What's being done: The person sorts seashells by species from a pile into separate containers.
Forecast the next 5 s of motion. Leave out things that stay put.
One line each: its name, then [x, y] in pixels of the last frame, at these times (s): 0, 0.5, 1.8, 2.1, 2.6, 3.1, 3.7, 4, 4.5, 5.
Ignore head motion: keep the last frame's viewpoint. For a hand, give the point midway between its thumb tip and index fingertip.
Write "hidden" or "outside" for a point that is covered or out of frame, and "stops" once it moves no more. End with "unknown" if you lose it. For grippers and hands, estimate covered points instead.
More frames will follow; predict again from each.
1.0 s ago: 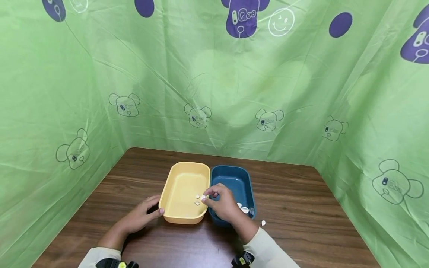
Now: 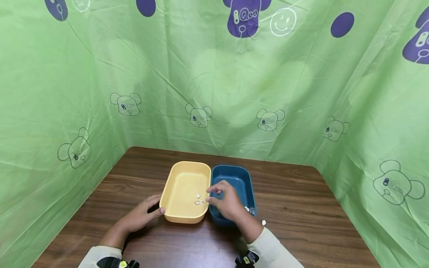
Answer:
right hand: [206, 198] [218, 198] [250, 198] [256, 205] [262, 211] [265, 218] [263, 224] stops

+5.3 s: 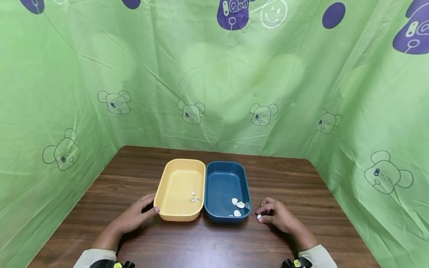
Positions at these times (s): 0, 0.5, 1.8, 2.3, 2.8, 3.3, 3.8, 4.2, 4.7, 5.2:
small white seashell: [259, 217] [260, 217] [259, 210] [259, 198] [250, 184] [232, 179] [213, 180] [203, 183] [197, 188] [183, 206]
right hand: [257, 220] [258, 220] [259, 213] [259, 201] [250, 187] [230, 180] [211, 181] [200, 184] [193, 189] [195, 188]

